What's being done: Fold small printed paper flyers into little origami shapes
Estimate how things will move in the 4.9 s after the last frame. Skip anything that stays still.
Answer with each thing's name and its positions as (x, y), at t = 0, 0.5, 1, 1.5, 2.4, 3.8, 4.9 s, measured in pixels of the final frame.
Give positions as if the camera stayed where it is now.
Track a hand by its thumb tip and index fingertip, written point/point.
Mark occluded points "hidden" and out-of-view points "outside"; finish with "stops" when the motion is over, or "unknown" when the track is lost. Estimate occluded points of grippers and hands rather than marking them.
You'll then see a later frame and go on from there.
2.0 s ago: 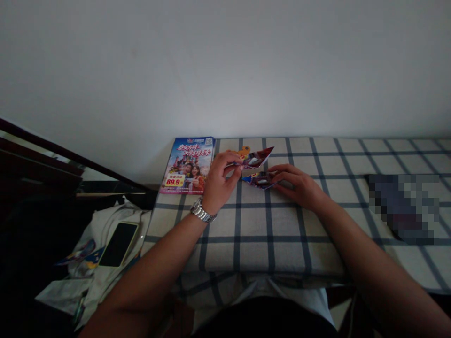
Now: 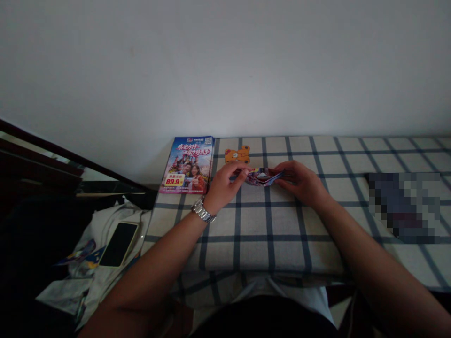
folded paper boat: (262, 174) (261, 175) (262, 175) (261, 176) (262, 176) (263, 176) (310, 144)
folded paper boat: (263, 179) (262, 180) (263, 179) (262, 180) (263, 180) (264, 179) (310, 148)
left hand: (249, 172)/(252, 171) (250, 174)/(250, 173) (262, 193)/(262, 171) (259, 190)/(262, 171) (259, 189)/(259, 173) (258, 186)/(262, 171) (254, 187)/(257, 175)
right hand: (277, 183)/(277, 172) (276, 184)/(274, 171) (279, 180)/(277, 172) (273, 192)/(274, 166) (272, 190)/(270, 174) (278, 179)/(278, 173) (315, 156)/(320, 151)

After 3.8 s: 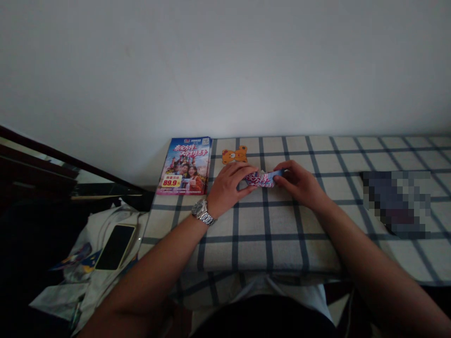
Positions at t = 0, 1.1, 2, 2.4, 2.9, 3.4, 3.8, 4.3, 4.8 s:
folded paper boat: (260, 176) (307, 144) stops
folded paper boat: (261, 179) (306, 148) stops
colorful printed flyer: (185, 165) (185, 165) (185, 165) (185, 165) (185, 165) (185, 165) (185, 166) (184, 166) (201, 162)
left hand: (256, 186)/(259, 171) (252, 187)/(255, 175) (252, 187)/(255, 178) (252, 187)/(255, 178) (242, 176)/(243, 170) (210, 163)/(204, 160) (208, 165)/(203, 162) (203, 161)/(202, 164) (217, 165)/(216, 167)
right hand: (275, 179)/(275, 172) (312, 155)/(316, 151) (296, 161)/(298, 160) (277, 174)/(276, 172) stops

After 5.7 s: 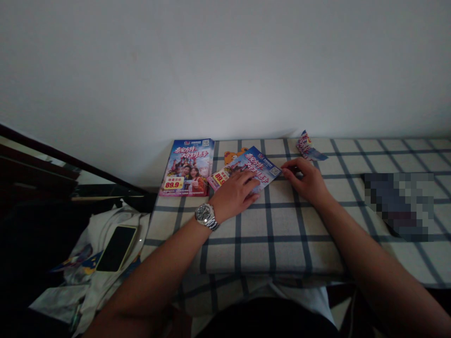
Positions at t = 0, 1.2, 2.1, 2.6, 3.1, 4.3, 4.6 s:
colorful printed flyer: (246, 172) (256, 183) (257, 179) (257, 179) (256, 175) (256, 181) (257, 182)
left hand: (258, 195)/(261, 185) (256, 194)/(262, 180) (260, 209)/(262, 189) (260, 212)/(260, 193) (257, 197)/(258, 194) (256, 193)/(253, 187) (250, 188)/(249, 183)
right hand: (283, 171)/(283, 171) (275, 182)/(270, 173) (274, 191)/(268, 179) (274, 191)/(268, 179) (278, 186)/(271, 179) (275, 189)/(274, 186) (275, 188)/(275, 185)

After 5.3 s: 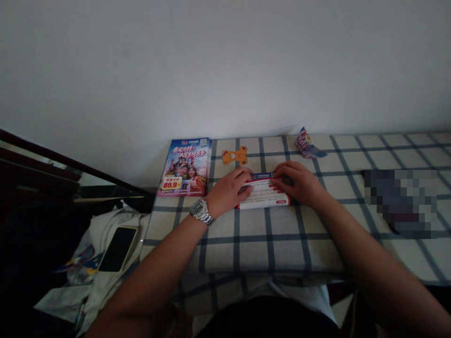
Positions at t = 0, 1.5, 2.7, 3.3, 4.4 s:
left hand: (251, 188)/(251, 186) (250, 186)/(250, 173) stops

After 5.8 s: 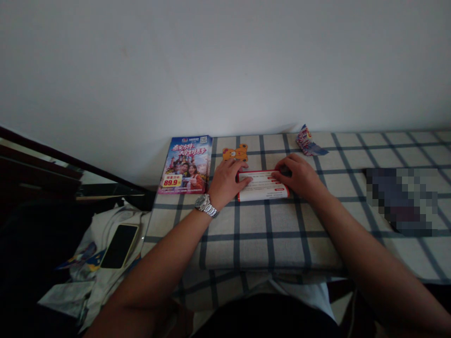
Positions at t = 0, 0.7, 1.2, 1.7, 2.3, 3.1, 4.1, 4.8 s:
left hand: (249, 179)/(247, 170) (249, 179)/(247, 170) (250, 178)/(252, 173) (251, 179)/(253, 175) (251, 178)/(254, 177) (259, 189)/(256, 177) (258, 194)/(255, 177) (258, 195)/(255, 176)
right hand: (275, 173)/(277, 171) (275, 174)/(277, 172) (274, 174)/(275, 174) (273, 174)/(270, 176) (273, 175)/(269, 177) (269, 191)/(266, 177) (267, 198)/(268, 180) (265, 200)/(268, 181)

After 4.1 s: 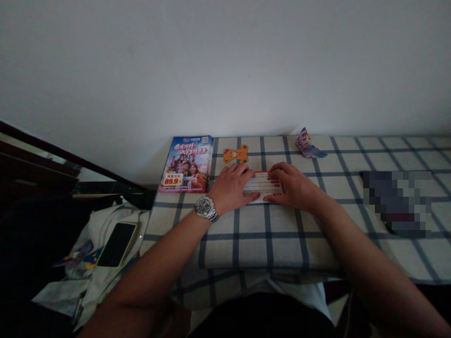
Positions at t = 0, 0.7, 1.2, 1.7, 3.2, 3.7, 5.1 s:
left hand: (258, 194)/(255, 177) (258, 195)/(255, 177) (258, 194)/(255, 176) (260, 202)/(255, 176) (260, 203)/(254, 176) (256, 204)/(255, 176) (250, 184)/(246, 171)
right hand: (266, 198)/(268, 180) (264, 200)/(268, 182) (263, 202)/(267, 182) (263, 203)/(267, 181) (268, 202)/(268, 180) (269, 202)/(267, 180) (271, 189)/(265, 182)

